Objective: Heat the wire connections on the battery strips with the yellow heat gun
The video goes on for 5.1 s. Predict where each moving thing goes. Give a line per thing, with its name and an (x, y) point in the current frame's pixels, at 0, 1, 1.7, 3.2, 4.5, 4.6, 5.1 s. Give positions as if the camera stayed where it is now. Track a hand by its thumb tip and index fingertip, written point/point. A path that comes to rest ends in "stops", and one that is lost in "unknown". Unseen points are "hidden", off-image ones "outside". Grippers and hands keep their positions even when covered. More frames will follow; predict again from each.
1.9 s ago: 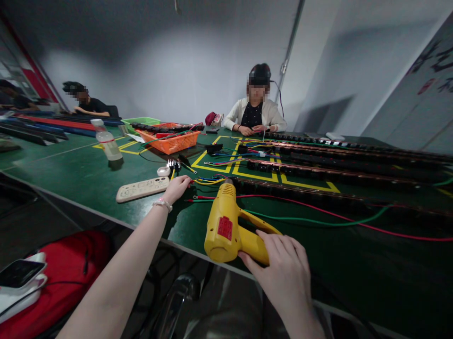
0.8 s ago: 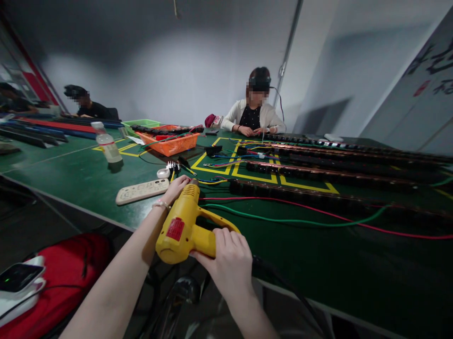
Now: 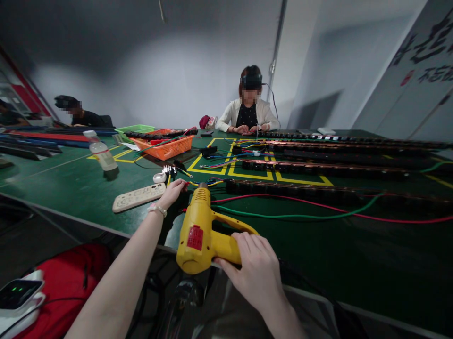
yellow heat gun: (202, 235) (215, 230) (184, 228) (224, 230) (178, 230) (178, 230) (191, 234)
right hand: (215, 257)/(231, 240) (228, 253)/(243, 238) (194, 248)/(211, 232) (237, 251)/(253, 237) (187, 250)/(206, 236) (187, 250)/(205, 237) (201, 257)/(219, 240)

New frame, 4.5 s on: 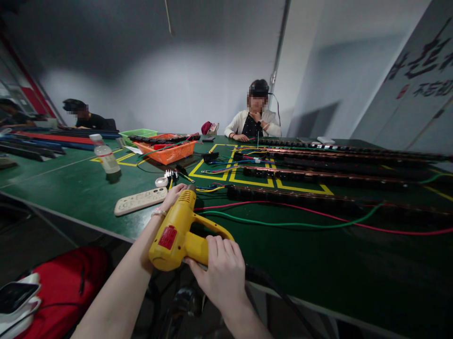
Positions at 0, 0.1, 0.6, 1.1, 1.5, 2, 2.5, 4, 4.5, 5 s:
yellow heat gun: (180, 234) (179, 234) (192, 240) (210, 237) (220, 233) (219, 233) (220, 234) (185, 235) (182, 236) (197, 241)
right hand: (188, 256)/(206, 242) (187, 256)/(206, 242) (201, 263)/(219, 246) (222, 260)/(238, 244) (232, 256)/(248, 243) (231, 255)/(247, 242) (231, 256)/(247, 243) (201, 218)/(204, 222) (202, 219)/(203, 224) (215, 222)/(216, 229)

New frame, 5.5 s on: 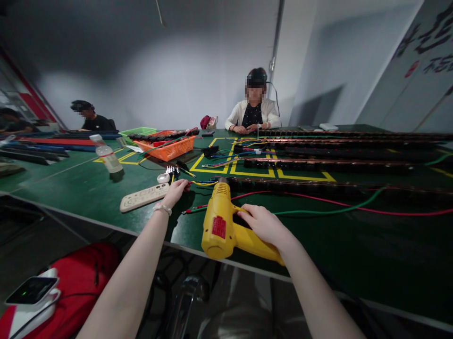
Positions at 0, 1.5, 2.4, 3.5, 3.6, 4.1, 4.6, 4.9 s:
yellow heat gun: (226, 227) (183, 227) (206, 230) (224, 225) (219, 226) (190, 228) (184, 226) (184, 226)
left hand: (190, 180)/(189, 188) (186, 177)/(185, 175) (190, 179)/(189, 187) (189, 179)/(189, 188) (189, 179)/(189, 188) (189, 177)/(189, 185) (188, 177)/(187, 175) (188, 178)/(188, 176)
right hand: (240, 211)/(240, 219) (201, 211)/(202, 214) (224, 214)/(224, 220) (240, 212)/(239, 218) (235, 212)/(236, 218) (207, 211)/(209, 217) (202, 210)/(203, 215) (202, 209)/(203, 214)

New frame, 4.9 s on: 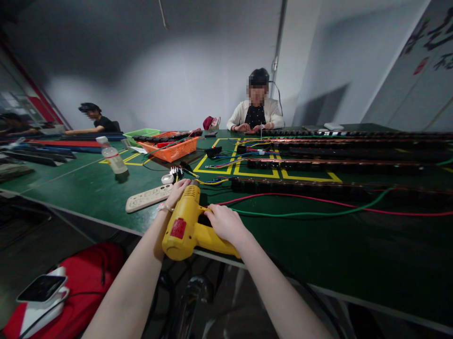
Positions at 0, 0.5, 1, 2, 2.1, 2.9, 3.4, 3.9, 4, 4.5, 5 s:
yellow heat gun: (188, 227) (201, 232) (225, 228) (203, 231) (200, 229) (190, 227) (212, 232) (231, 227) (233, 227) (228, 229) (196, 231)
left hand: (192, 179)/(192, 177) (193, 179)/(193, 187) (193, 180)/(193, 187) (193, 179)/(193, 187) (193, 179)/(193, 187) (190, 177)/(190, 176) (192, 179)/(192, 188) stops
right hand: (207, 210)/(207, 215) (218, 215)/(219, 220) (241, 213)/(240, 220) (219, 214)/(220, 219) (217, 213)/(217, 218) (207, 211)/(208, 215) (227, 214)/(228, 222) (246, 212)/(245, 219) (247, 212)/(246, 219) (242, 213)/(241, 220) (213, 213)/(214, 218)

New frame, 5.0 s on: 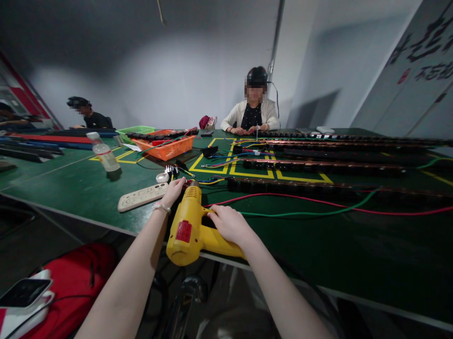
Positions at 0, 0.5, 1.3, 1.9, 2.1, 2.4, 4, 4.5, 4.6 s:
yellow heat gun: (192, 230) (184, 229) (211, 230) (229, 223) (229, 224) (229, 224) (180, 224) (192, 229) (201, 228)
left hand: (189, 176)/(188, 186) (188, 176)/(186, 186) (190, 178)/(189, 186) (190, 180)/(190, 184) (189, 180)/(189, 183) (188, 179)/(187, 182) (185, 178)/(185, 176) (188, 179)/(187, 181) (189, 180)/(187, 181)
right hand: (209, 212)/(210, 217) (203, 212)/(203, 217) (227, 212)/(227, 221) (242, 209)/(242, 215) (242, 209)/(242, 215) (243, 209)/(243, 215) (200, 208)/(202, 212) (212, 212)/(212, 216) (220, 212)/(221, 218)

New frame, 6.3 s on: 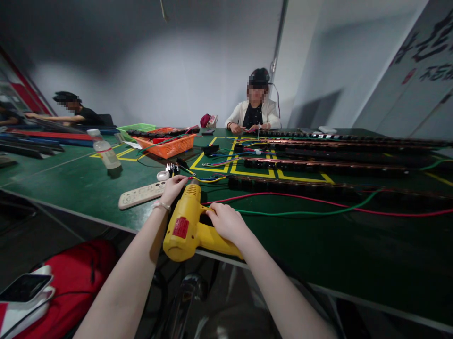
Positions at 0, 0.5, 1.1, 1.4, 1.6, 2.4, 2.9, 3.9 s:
yellow heat gun: (190, 226) (183, 223) (184, 223) (191, 228) (199, 228) (228, 223) (228, 223) (191, 227)
right hand: (209, 210)/(210, 215) (203, 208)/(204, 211) (204, 207)/(204, 211) (209, 210)/(209, 215) (217, 211)/(218, 217) (244, 209)/(242, 214) (245, 209)/(242, 214) (210, 210)/(211, 216)

